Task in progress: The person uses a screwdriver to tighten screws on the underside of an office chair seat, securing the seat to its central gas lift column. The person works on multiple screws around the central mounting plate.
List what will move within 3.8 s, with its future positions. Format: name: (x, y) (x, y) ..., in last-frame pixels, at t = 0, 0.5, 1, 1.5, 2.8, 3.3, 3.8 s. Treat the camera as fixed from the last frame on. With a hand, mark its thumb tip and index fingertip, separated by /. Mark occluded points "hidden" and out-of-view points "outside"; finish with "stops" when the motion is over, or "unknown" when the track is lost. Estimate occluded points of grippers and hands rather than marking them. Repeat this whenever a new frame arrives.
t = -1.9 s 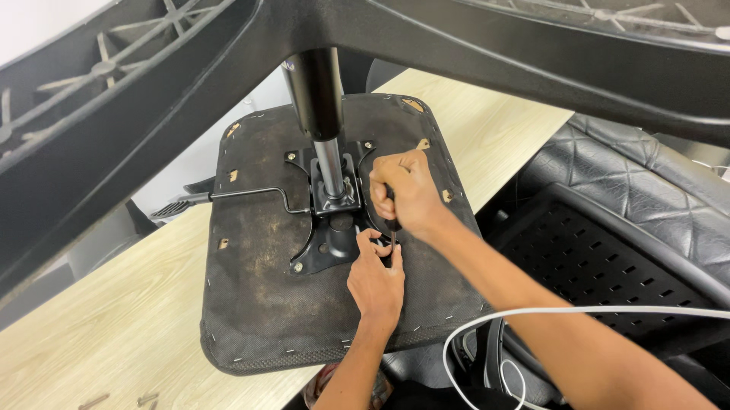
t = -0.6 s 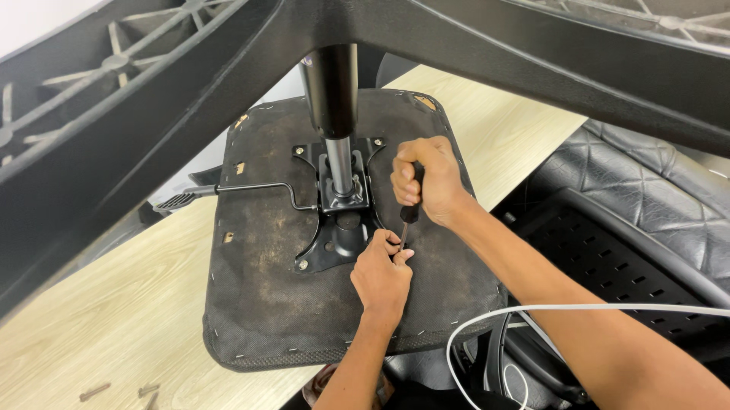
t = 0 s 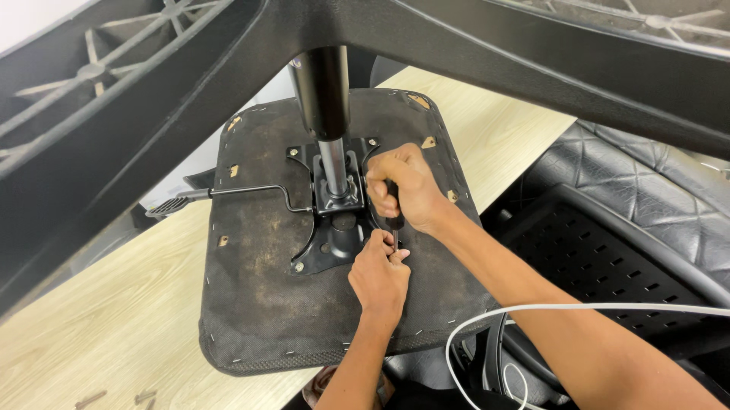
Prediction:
black-handled screwdriver: (395, 216) (392, 214) (405, 219) (350, 217) (284, 242) (268, 238) (248, 232)
left hand: (403, 250)/(390, 245) (403, 250)/(390, 248) (402, 256)/(393, 249) (313, 279)/(299, 272) (304, 272)/(283, 271) (304, 272)/(270, 267) (305, 264)/(281, 265)
right hand: (372, 171)/(388, 194) (365, 174)/(375, 202) (389, 157)/(388, 185) (377, 150)/(376, 172) (245, 180)/(269, 218) (215, 173)/(241, 211) (181, 211)/(206, 224)

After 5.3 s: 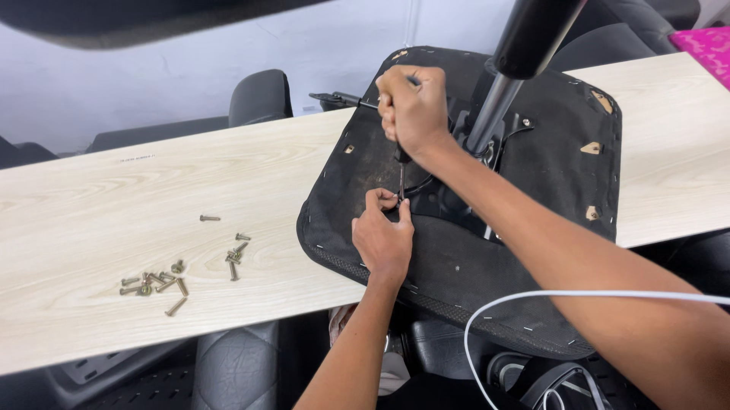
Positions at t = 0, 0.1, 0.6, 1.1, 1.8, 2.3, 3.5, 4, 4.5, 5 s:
black-handled screwdriver: (403, 151) (402, 152) (389, 155) (391, 161) (396, 128) (384, 127) (382, 128) (393, 137) (391, 126) (415, 125)
left hand: (405, 203)/(390, 198) (406, 202)/(389, 196) (412, 205)/(394, 203) (420, 209)/(400, 206) (415, 208)/(398, 201) (409, 206)/(402, 200) (406, 204)/(395, 200) stops
right hand: (381, 76)/(386, 106) (369, 84)/(370, 113) (350, 138)/(360, 166) (354, 138)/(376, 175) (365, 123)/(370, 98) (371, 145)/(356, 88) (378, 147)/(363, 83) (381, 146)/(371, 82) (379, 142)/(372, 72) (391, 128)/(409, 57)

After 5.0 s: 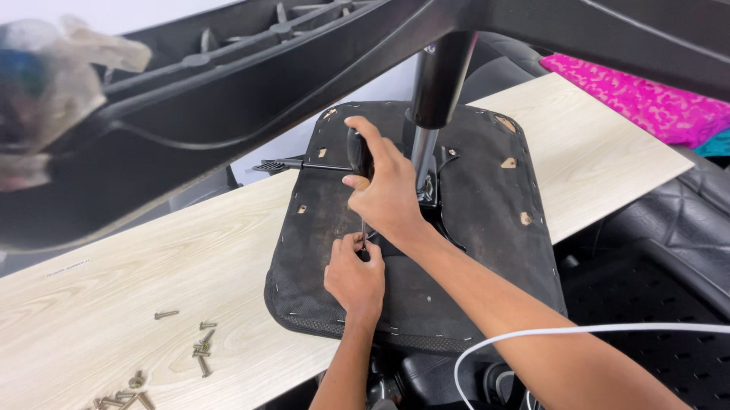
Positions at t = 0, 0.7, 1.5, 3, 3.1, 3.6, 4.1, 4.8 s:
black-handled screwdriver: (362, 173) (476, 162) (574, 356) (581, 263) (592, 271) (537, 354) (599, 269) (572, 290)
black office chair seat with column and base: (413, 223) (413, 223) (409, 224) (427, 200) (435, 202) (419, 197) (432, 189) (451, 196)
left hand: (367, 241)/(359, 238) (378, 247)/(365, 237) (374, 233)/(365, 226) (417, 263)/(382, 286) (429, 283)/(407, 295) (308, 207)/(301, 228) (362, 250)/(357, 260) (341, 260)/(333, 279)
right hand: (341, 178)/(343, 119) (463, 180)/(483, 109) (527, 338)/(559, 343) (552, 230)/(580, 237) (555, 231)/(579, 241) (501, 306)/(513, 320) (571, 236)/(615, 242) (568, 256)/(610, 276)

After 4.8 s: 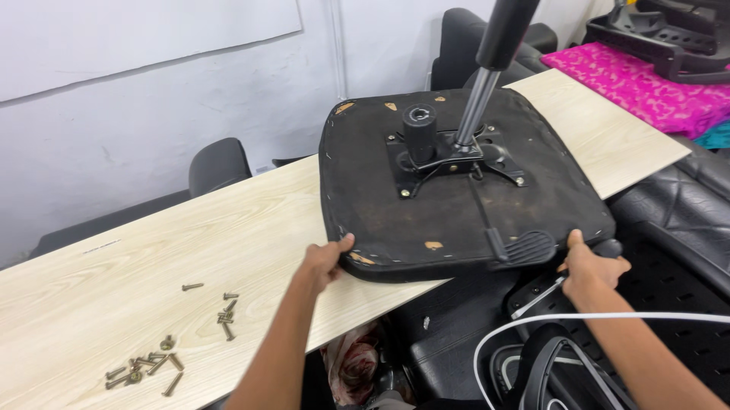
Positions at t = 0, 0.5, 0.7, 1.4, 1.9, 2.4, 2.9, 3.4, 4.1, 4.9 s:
black-handled screwdriver: (574, 271) (655, 226) (559, 177) (445, 160) (433, 160) (436, 166) (443, 165) (440, 154) (444, 141) (443, 134)
left hand: (351, 235)/(342, 256) (381, 259)/(357, 241) (423, 236)/(408, 222) (424, 223)/(414, 210) (430, 212)/(418, 209) (436, 215)/(415, 202) (436, 213)/(408, 194) (435, 210)/(414, 206) (427, 206)/(416, 204) (423, 207)/(415, 196)
right hand: (569, 238)/(609, 257) outside/(713, 178) (629, 101)/(606, 126) (459, 110)/(454, 131) (434, 113)/(429, 134) (428, 118)/(431, 149) (434, 136)/(440, 165) (424, 108)/(425, 140) (432, 150)/(443, 128) (433, 130)/(451, 93)

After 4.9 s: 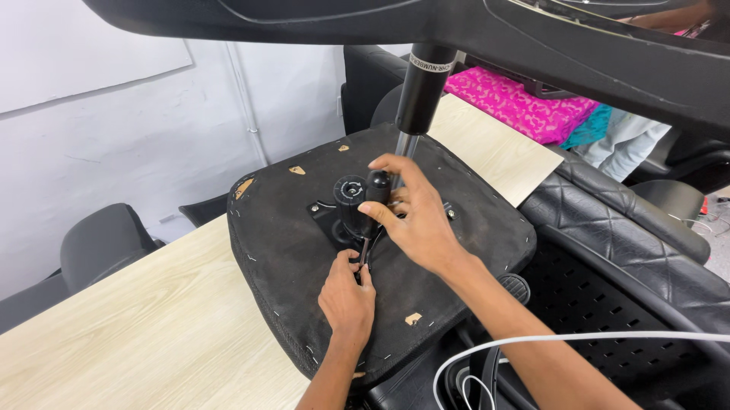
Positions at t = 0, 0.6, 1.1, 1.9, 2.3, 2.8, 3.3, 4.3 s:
black-handled screwdriver: (373, 210) (369, 212) (377, 213) (372, 217) (375, 217) (374, 215) (389, 218) (393, 221)
right hand: (362, 208)/(374, 166) (359, 222)/(358, 172) (365, 218)/(374, 170) (360, 225)/(365, 178) (363, 224)/(368, 181) (362, 222)/(365, 179) (383, 220)/(391, 175) (386, 222)/(401, 177)

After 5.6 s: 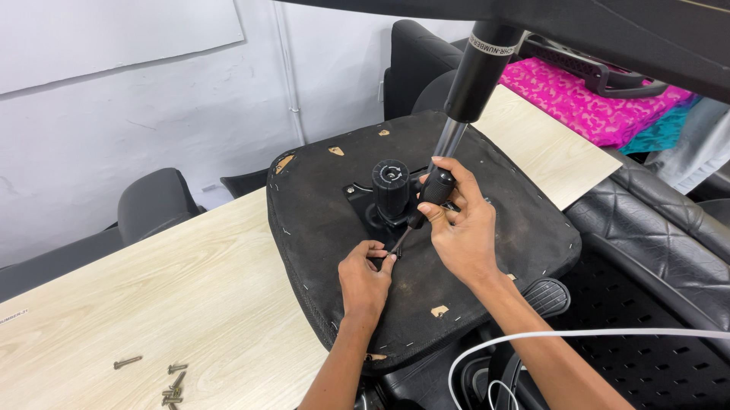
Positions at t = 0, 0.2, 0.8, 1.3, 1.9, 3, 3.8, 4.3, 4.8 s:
black-handled screwdriver: (425, 203) (422, 204) (403, 201) (392, 204) (386, 200) (388, 206) (408, 205) (394, 209) (379, 208)
right hand: (419, 206)/(433, 159) (417, 207)/(429, 160) (396, 198)/(397, 153) (380, 212)/(389, 159) (376, 205)/(390, 155) (377, 211)/(383, 162) (391, 203)/(421, 167) (376, 208)/(399, 171) (365, 215)/(371, 172)

